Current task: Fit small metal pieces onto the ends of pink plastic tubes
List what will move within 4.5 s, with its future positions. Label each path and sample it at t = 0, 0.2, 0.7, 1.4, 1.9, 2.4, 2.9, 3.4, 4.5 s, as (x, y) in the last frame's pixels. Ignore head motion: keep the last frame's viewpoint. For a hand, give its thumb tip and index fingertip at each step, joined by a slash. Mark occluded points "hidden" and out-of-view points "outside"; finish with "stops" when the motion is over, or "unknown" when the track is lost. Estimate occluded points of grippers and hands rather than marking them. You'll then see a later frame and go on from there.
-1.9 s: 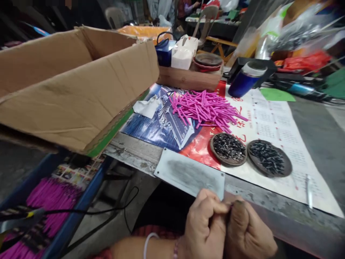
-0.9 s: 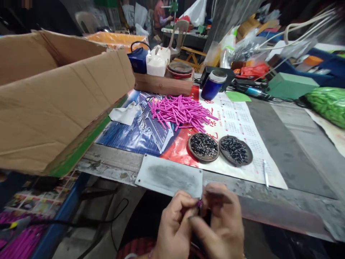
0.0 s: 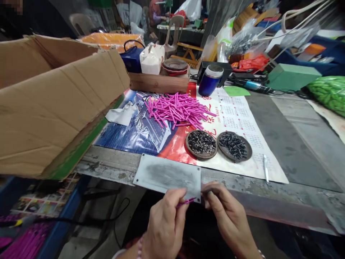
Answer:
pink plastic tube: (187, 201) (190, 201) (193, 202) (192, 200) (177, 191) (179, 189) (182, 188) (185, 186) hidden
left hand: (181, 201)/(185, 192) (180, 203)/(187, 194) (181, 203)/(188, 196) (181, 206)/(189, 200) (173, 190)/(181, 192) (165, 172)/(172, 177) (169, 173)/(178, 180) (186, 188)/(184, 187) (185, 205)/(189, 203)
right hand: (208, 191)/(202, 195) (206, 191)/(202, 199) (197, 194)/(199, 206) (195, 196)/(199, 210) (222, 188)/(220, 192) (222, 189)/(220, 192) (216, 189)/(217, 190) (190, 194)/(186, 196) (189, 193)/(188, 191)

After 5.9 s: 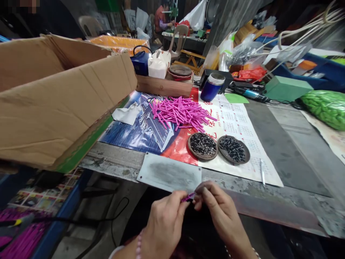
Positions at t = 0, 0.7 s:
right hand: (204, 187)/(197, 195) (193, 181)/(196, 194)

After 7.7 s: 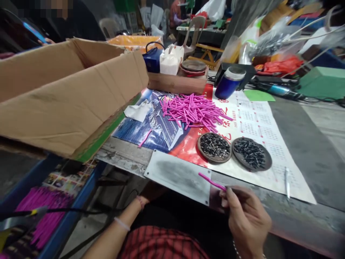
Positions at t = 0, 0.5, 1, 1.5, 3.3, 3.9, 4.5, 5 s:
pink plastic tube: (212, 182) (212, 183) (214, 192) hidden (181, 197) (191, 183) (195, 184) (206, 202)
small dark metal piece: hidden hidden hidden hidden hidden (205, 183) (205, 191) (206, 197)
right hand: (226, 190)/(226, 189) (226, 191)/(227, 190) (227, 198)/(228, 196) (209, 226)/(210, 237) (215, 161)/(217, 167) (207, 184)/(210, 191) (214, 196)/(205, 193) (221, 193)/(216, 198)

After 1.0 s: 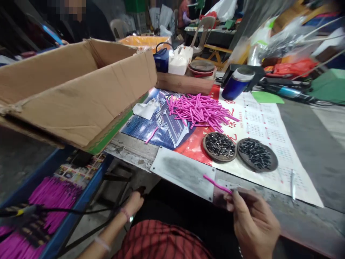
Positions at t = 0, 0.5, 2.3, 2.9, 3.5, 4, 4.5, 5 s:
pink plastic tube: (218, 186) hidden (186, 189) (195, 176) (200, 176) (210, 193) (208, 199) (209, 200)
small dark metal piece: hidden hidden hidden (210, 176) (210, 183) (210, 188) (210, 194) hidden
right hand: (230, 191)/(232, 190) (212, 215)/(213, 225) (219, 157)/(222, 163) (212, 176)/(214, 184) (218, 188)/(209, 184) (226, 185)/(220, 189) (216, 195)/(214, 202) (210, 205)/(212, 214)

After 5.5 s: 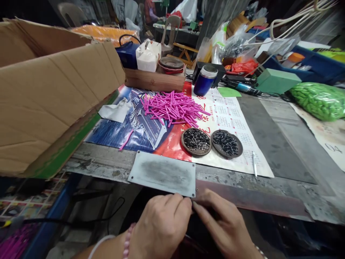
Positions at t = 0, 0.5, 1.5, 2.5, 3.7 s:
pink plastic tube: (193, 204) (194, 205) (191, 201) (176, 184) (171, 180)
small dark metal piece: hidden hidden (193, 196) (178, 182) (174, 177)
left hand: (188, 205)/(189, 214) (187, 204)/(192, 205) (188, 202)/(191, 192) (171, 187)/(179, 186) (168, 182)/(173, 183)
right hand: (195, 204)/(193, 211) (199, 205)/(198, 208) (195, 193)/(205, 206) (210, 162)/(211, 169) (202, 152)/(204, 153)

